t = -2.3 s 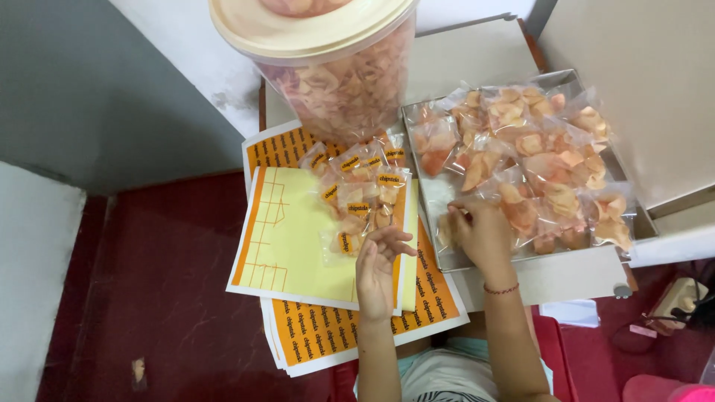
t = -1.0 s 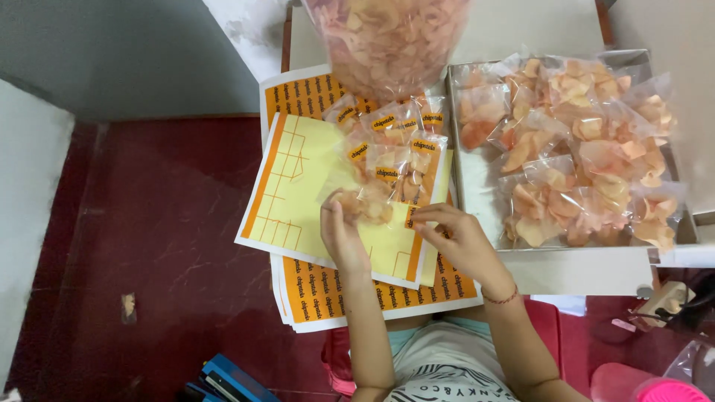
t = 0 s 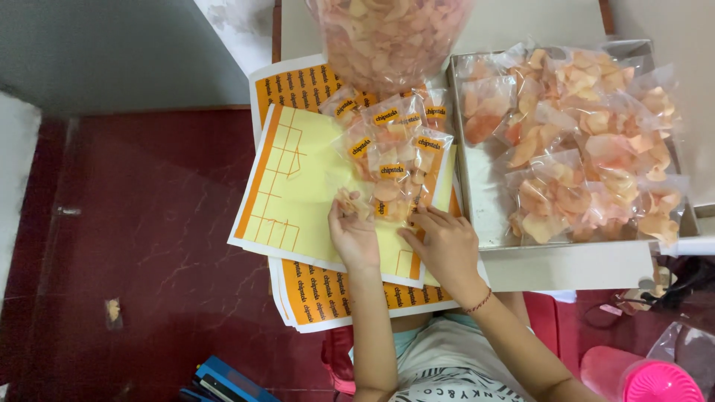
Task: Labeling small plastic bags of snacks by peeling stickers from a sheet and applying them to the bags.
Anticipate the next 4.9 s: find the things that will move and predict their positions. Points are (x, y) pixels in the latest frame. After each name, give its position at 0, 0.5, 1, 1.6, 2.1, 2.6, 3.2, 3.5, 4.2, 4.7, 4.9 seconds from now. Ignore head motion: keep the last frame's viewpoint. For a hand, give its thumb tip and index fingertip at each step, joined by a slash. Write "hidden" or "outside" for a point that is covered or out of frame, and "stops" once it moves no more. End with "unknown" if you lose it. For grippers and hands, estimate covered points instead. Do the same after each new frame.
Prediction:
small clear bag of chips: (352, 203) (352, 205) (351, 204) (356, 210) (363, 209) (406, 199) (443, 228) (450, 232) (457, 211) stops
orange brand sticker: (415, 214) (415, 214) (419, 212) (425, 209) (438, 220) (463, 210) (501, 232) (494, 230) (468, 226) stops
left hand: (335, 202)/(341, 196) (334, 205)/(340, 199) (335, 204)/(340, 197) (334, 207)/(346, 200) (346, 208)/(346, 200) (394, 205)/(392, 194) (386, 207)/(471, 184) (447, 227)/(474, 189) (446, 218)/(441, 185) (450, 220)/(449, 189) (449, 222)/(447, 188)
right hand: (401, 230)/(410, 221) (409, 227)/(413, 226) (414, 225)/(417, 226) (418, 214)/(424, 213) (434, 221)/(438, 216) (477, 213)/(485, 218) (515, 231)/(523, 241) (503, 241)/(507, 233) (477, 224)/(499, 184) (471, 223)/(490, 184) (472, 221)/(490, 184)

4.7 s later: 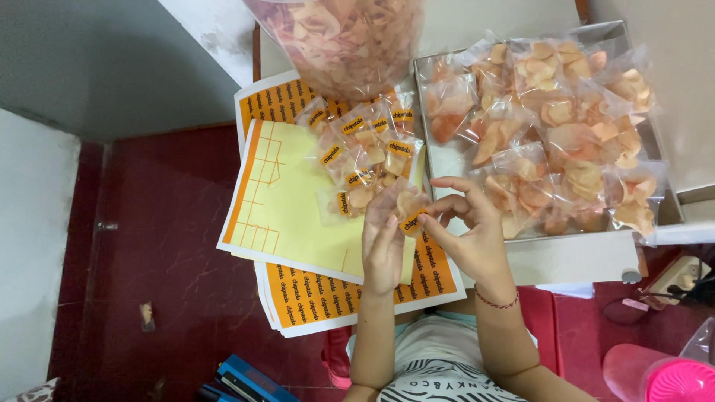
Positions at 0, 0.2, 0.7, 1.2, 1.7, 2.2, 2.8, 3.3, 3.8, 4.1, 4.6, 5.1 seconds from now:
small clear bag of chips: (403, 208) (404, 207) (405, 206) (413, 209) (421, 212) (422, 221) (415, 221) (408, 205) (411, 215) (365, 146) (373, 144) (373, 144)
small clear bag of reddish chips: (516, 181) (516, 181) (516, 181) (516, 181) (516, 181) (516, 181) (516, 181) (516, 181) (516, 181) (516, 181) (505, 177) (460, 193)
orange brand sticker: (414, 221) (415, 220) (416, 217) (430, 215) (431, 228) (429, 236) (423, 230) (412, 210) (414, 215) hidden hidden hidden
left hand: (395, 218)/(396, 187) (395, 219)/(396, 187) (418, 226)/(398, 184) (420, 230)/(410, 193) (422, 230)/(418, 202) (418, 231)/(412, 209) (414, 242)/(395, 196) (403, 224)/(385, 185) (401, 208)/(402, 194) (372, 198)/(348, 173) (374, 207)/(379, 180) (383, 216)/(397, 187)
right hand: (419, 219)/(433, 181) (421, 217)/(433, 181) (421, 215)/(433, 179) (425, 217)/(446, 175) (438, 223)/(446, 204) (438, 234)/(445, 225) (441, 217)/(438, 220) (434, 208)/(430, 196) (427, 212)/(422, 211) (474, 184)/(472, 172) (496, 185)/(509, 160) (488, 191)/(496, 163)

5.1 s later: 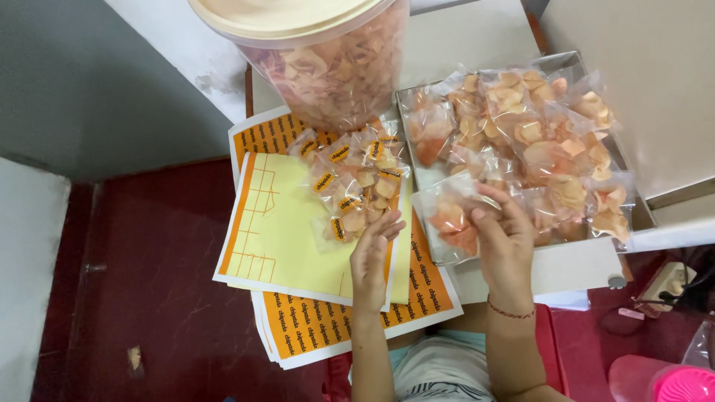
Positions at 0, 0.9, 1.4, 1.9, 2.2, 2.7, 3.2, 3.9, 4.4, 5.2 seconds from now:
small clear bag of chips: (366, 170) (366, 170) (366, 170) (371, 181) (380, 180) (369, 189) (352, 231) stops
small clear bag of reddish chips: (451, 214) (343, 234) (347, 244) (299, 255) stops
orange brand sticker: hidden hidden hidden (363, 174) (372, 180) (355, 188) (346, 231) stops
left hand: (380, 240)/(392, 212) (340, 256)/(349, 219) (332, 237)/(313, 236) (285, 255)/(286, 251) (289, 254)/(288, 250) (288, 253)/(288, 253) stops
right hand: (477, 211)/(481, 185) (358, 272)/(356, 227) (384, 229)/(366, 228) (359, 233)/(339, 215) (352, 227)/(350, 207) (342, 244)/(350, 217) (339, 237)/(352, 217) (352, 227)/(359, 228) (356, 227)/(358, 227) (356, 227)/(365, 232)

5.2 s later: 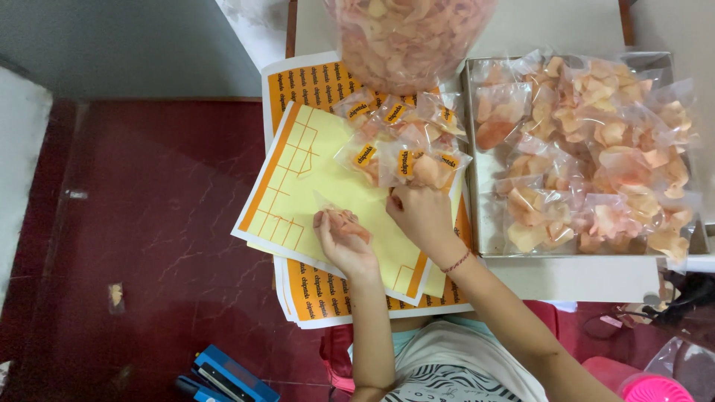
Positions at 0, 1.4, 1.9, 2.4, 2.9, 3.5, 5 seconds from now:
small clear bag of reddish chips: (343, 223) (453, 226) (455, 229) (453, 224) (448, 224) stops
orange brand sticker: (392, 197) (497, 220) (495, 234) (485, 227) (468, 222) (469, 220) (453, 220)
left hand: (323, 213)/(320, 217) (468, 225)/(485, 225) (467, 231)/(491, 219) (464, 223)/(465, 216) (463, 233)/(452, 224) (464, 234)/(459, 226) (459, 229)/(428, 229)
right hand: (392, 201)/(400, 208) (505, 229)/(514, 215) (504, 242)/(511, 238) (503, 225)/(505, 230) (490, 223)/(491, 224) (489, 219)/(491, 218) (483, 221)/(492, 222)

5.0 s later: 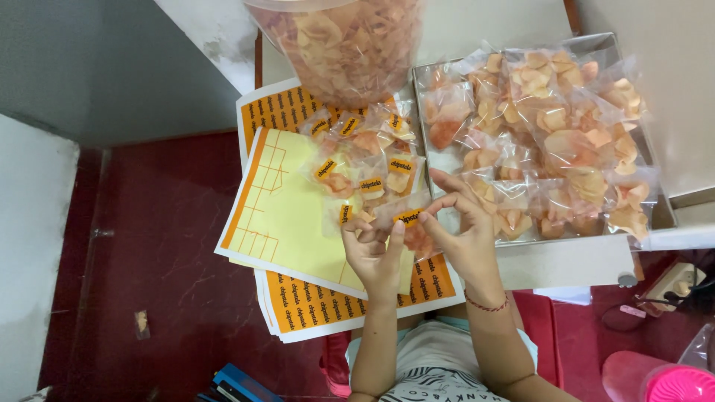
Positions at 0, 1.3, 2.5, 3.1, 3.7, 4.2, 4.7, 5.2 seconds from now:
small clear bag of reddish chips: (407, 223) (351, 182) stops
small clear bag of pale chips: (504, 209) (504, 209) (451, 216) (439, 230) (385, 256) (324, 239) (320, 217) (307, 234)
orange brand sticker: (408, 218) (352, 173) stops
yellow sticker backing sheet: (316, 213) (316, 213) (316, 213) (316, 213) (316, 213) (316, 213) (316, 213) (326, 227)
left hand: (404, 225)/(376, 228) (313, 223)/(306, 205) (439, 253)/(423, 209) (401, 251)/(402, 237) (371, 245)/(401, 231) (305, 230)/(336, 225) (303, 212)/(312, 212) (287, 230)/(296, 235)
right hand: (420, 215)/(428, 214) (424, 153)/(419, 136) (452, 201)/(478, 166) (478, 195)/(466, 199) (414, 203)/(394, 201) (390, 223)/(386, 225) (365, 224)/(358, 202) (379, 242)/(371, 219)

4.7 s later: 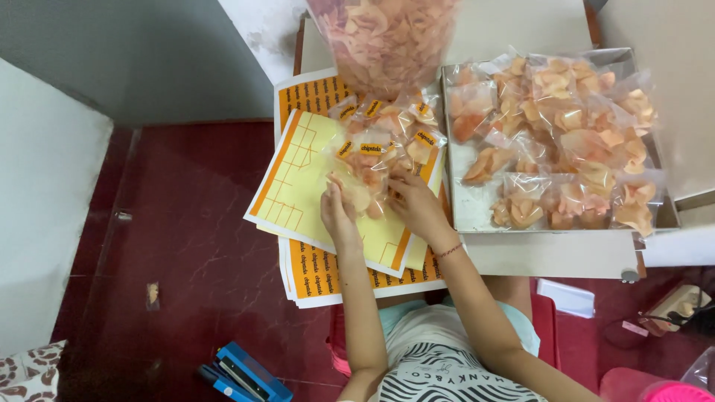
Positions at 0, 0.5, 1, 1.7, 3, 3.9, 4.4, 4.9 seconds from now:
small clear bag of pale chips: (350, 190) (336, 204) (335, 213) (368, 202) (367, 194) stops
yellow sticker backing sheet: (343, 192) (350, 205) (352, 209) stops
left hand: (334, 185)/(340, 187) (317, 201)/(323, 208) (322, 205)/(327, 208) (382, 199)/(373, 196) (371, 191)/(365, 188) stops
right hand: (387, 203)/(383, 183) (399, 222)/(392, 201) (394, 217)/(394, 186) (405, 203)/(391, 193) (396, 199)/(406, 204) (401, 200)/(399, 196) (399, 203)/(402, 203) (403, 194)/(406, 183)

